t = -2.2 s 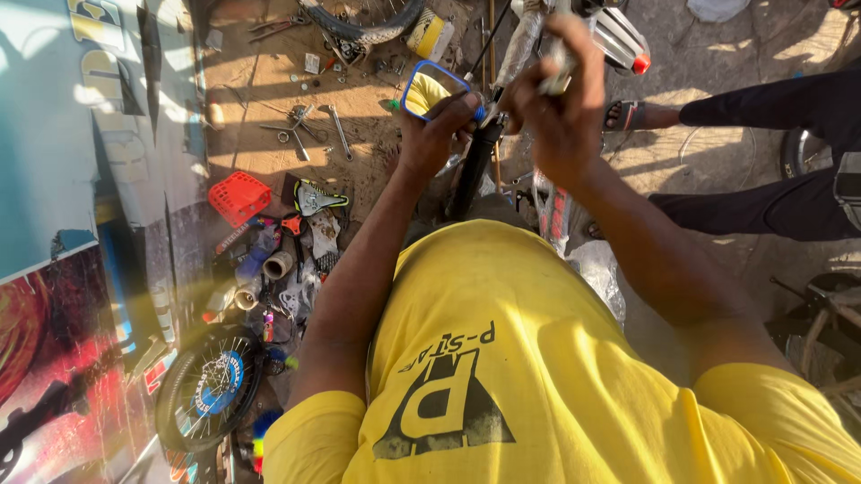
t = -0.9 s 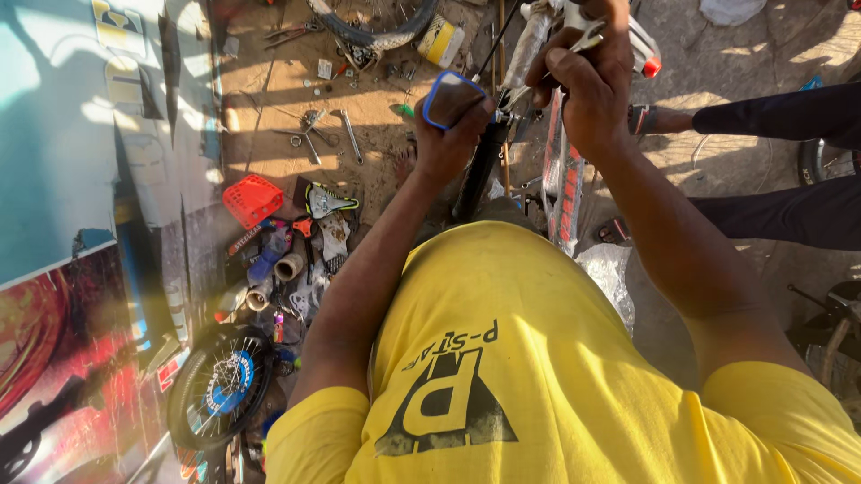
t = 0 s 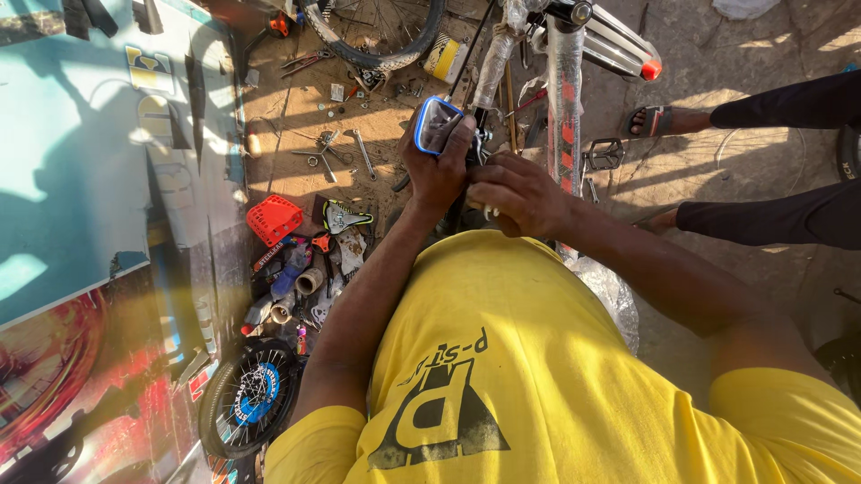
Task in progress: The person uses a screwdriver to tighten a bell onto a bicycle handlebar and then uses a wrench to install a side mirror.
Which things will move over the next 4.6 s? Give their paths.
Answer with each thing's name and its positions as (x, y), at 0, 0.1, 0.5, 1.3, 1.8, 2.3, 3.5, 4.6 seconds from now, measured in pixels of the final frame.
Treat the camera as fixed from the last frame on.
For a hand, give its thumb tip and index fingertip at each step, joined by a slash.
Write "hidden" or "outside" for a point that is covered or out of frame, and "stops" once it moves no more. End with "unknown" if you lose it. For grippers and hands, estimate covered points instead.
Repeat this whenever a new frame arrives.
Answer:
blue-rimmed side mirror: (439, 126) (439, 127) (442, 124) (446, 131) (454, 127) (455, 122) (456, 123) (452, 113)
silver open-ended wrench: (486, 169) (535, 166) (512, 163) (561, 144) (522, 140) (516, 80) (513, 156) (521, 73)
left hand: (467, 119)/(463, 128) (466, 119)/(460, 128) (469, 118)/(463, 122) (470, 122)/(459, 130) (477, 117)/(471, 123) (478, 117)/(467, 122) (481, 114)/(472, 115) (480, 108)/(468, 110)
right hand: (490, 187)/(483, 187) (524, 159)/(534, 136) (489, 154)/(488, 158) (552, 130)/(549, 113) (500, 130)/(507, 118) (519, 60)/(517, 42) (501, 157)/(507, 151) (524, 67)/(525, 49)

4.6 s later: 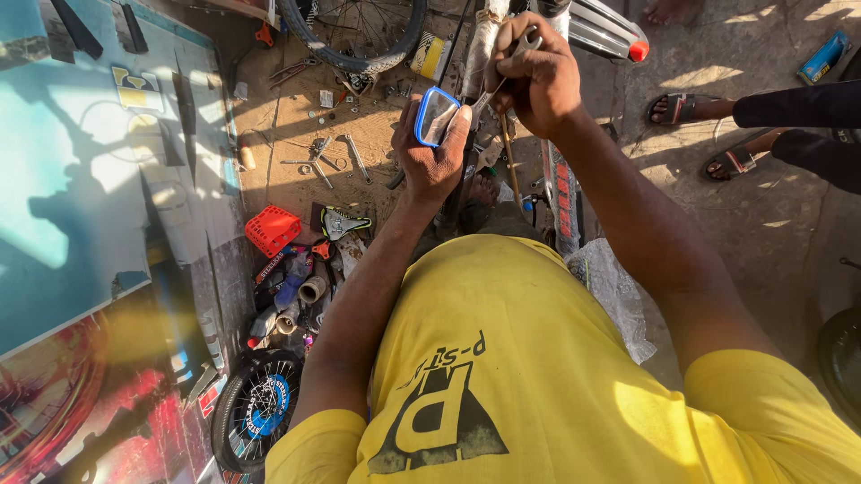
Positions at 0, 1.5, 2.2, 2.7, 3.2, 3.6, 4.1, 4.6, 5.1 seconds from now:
silver open-ended wrench: (504, 73) (515, 61) (507, 68) (504, 64) (502, 68) (477, 142) (502, 60) (536, 134) (506, 135)
left hand: (465, 111)/(454, 113) (459, 91)/(455, 84) (463, 112)/(453, 85) (462, 107)/(461, 86) (457, 109)/(454, 87) (461, 107)/(458, 89) (456, 100)/(454, 77) (457, 100)/(453, 73) (459, 99)/(455, 71)
right hand: (508, 67)/(507, 49) (503, 78)/(498, 59) (503, 58)/(503, 1) (502, 43)/(505, 15) (501, 59)/(504, 36) (474, 182)/(486, 178) (507, 38)/(501, 24) (529, 125)/(537, 109) (489, 131)/(498, 123)

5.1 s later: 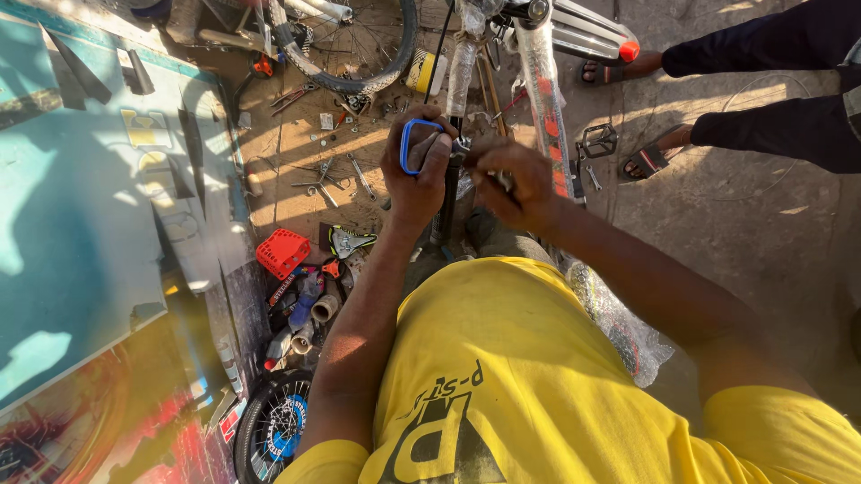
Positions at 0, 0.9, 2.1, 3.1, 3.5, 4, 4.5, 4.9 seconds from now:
blue-rimmed side mirror: (422, 147) (443, 113) (447, 122) (448, 128) (447, 131) (444, 118) (447, 124) (448, 117)
silver open-ended wrench: (487, 168) (502, 130) (527, 160) (504, 155) (528, 98) (545, 118) (540, 157) (530, 105)
left hand: (440, 136)/(432, 110) (473, 110)/(474, 107) (472, 106)/(468, 109) (472, 107)/(470, 112) (468, 109)/(468, 109) (466, 107)/(462, 102) (468, 106)/(465, 104) (478, 100)/(478, 100)
right hand: (471, 164)/(477, 158) (506, 171)/(520, 158) (538, 170)/(551, 152) (500, 157)/(516, 149) (534, 71)/(537, 51) (552, 118)/(557, 107) (558, 171)/(567, 154) (526, 86)/(532, 81)

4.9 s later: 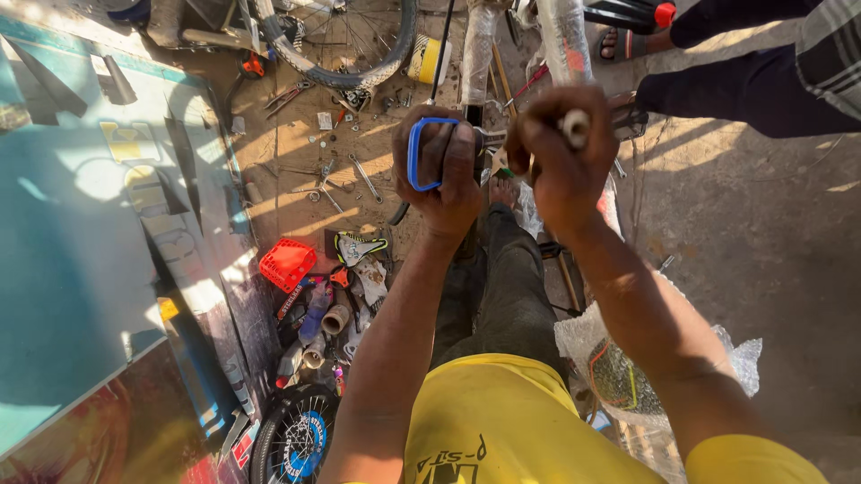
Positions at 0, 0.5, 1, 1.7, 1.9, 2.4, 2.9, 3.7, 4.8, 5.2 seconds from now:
blue-rimmed side mirror: (432, 153) (438, 146) (442, 147) (427, 139) (425, 137) (421, 138) (416, 147) (429, 137) (429, 146) (431, 145)
silver open-ended wrench: (531, 133) (537, 96) (521, 170) (497, 176) (535, 129) (517, 197) (482, 181) (528, 191) (530, 108) (507, 174)
left hand: (466, 129)/(466, 129) (461, 126)/(458, 124) (469, 124)/(469, 126) (455, 125)/(445, 114) (455, 123)/(442, 113) (445, 126)/(430, 112) (444, 125)/(429, 111) (451, 118)/(439, 113) stops
right hand: (524, 110)/(532, 103) (548, 64)/(546, 52) (526, 169)/(540, 155) (513, 214)/(527, 206) (556, 129)/(562, 113) (530, 214)/(537, 207) (483, 203)/(491, 201) (538, 199)/(545, 188) (546, 91)/(549, 78) (507, 173)/(514, 173)

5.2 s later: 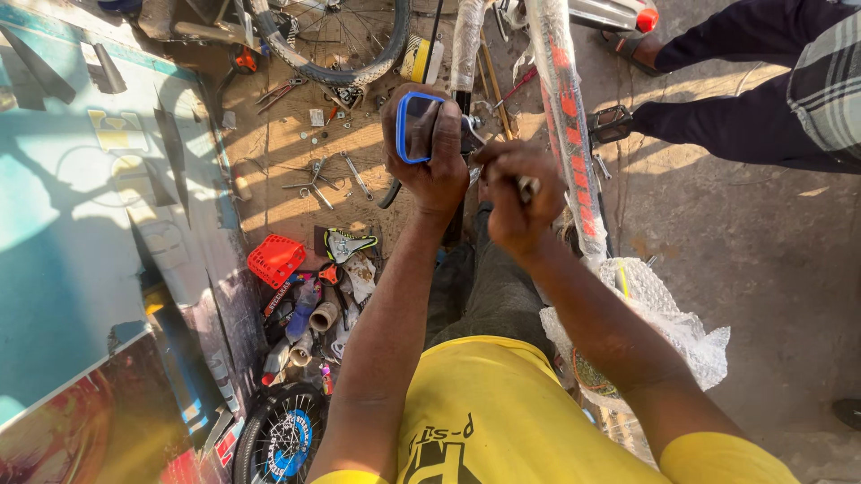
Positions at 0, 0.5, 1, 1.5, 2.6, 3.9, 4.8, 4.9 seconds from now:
blue-rimmed side mirror: (421, 128) (412, 125) (415, 127) (399, 115) (421, 117) (416, 121) stops
silver open-ended wrench: (495, 156) (486, 188) (505, 152) (473, 82) (524, 148) hidden hidden (472, 261)
left hand: (445, 102)/(433, 92) (438, 109)/(422, 95) (439, 108)/(430, 102) (429, 105)/(413, 95) (454, 105)/(447, 88) (454, 113)/(456, 113) (449, 115)/(446, 105) (451, 110)/(447, 103)
right hand: (495, 155)/(501, 154) (501, 208)/(512, 196) (517, 146)/(518, 133) outside/(474, 2) (534, 173)/(525, 155) unknown

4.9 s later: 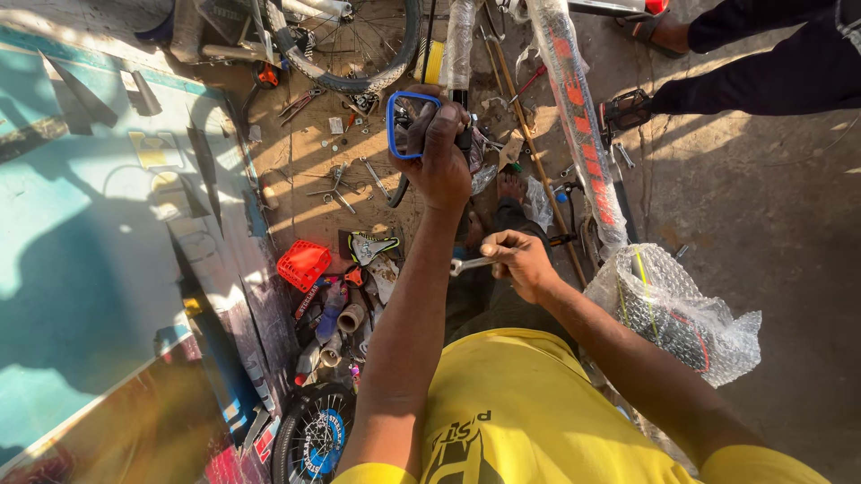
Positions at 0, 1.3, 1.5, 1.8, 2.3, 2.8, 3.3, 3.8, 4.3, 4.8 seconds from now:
blue-rimmed side mirror: (413, 125) (421, 125) (424, 124) (424, 126) (435, 131) (428, 128) (426, 121) (431, 122) (437, 131) (438, 130)
silver open-ended wrench: (482, 261) (532, 119) (514, 127) (509, 136) (501, 137) (490, 90) (525, 102) (500, 149) (505, 150) (504, 160)
right hand: (482, 243)/(486, 242) (545, 112)/(549, 101) (537, 123)/(543, 113) (524, 132)/(526, 118) (510, 121)/(503, 102) outside/(490, 20) (531, 63)/(534, 61) (492, 177)/(508, 167) (516, 144)/(522, 135) (507, 175)/(510, 168)

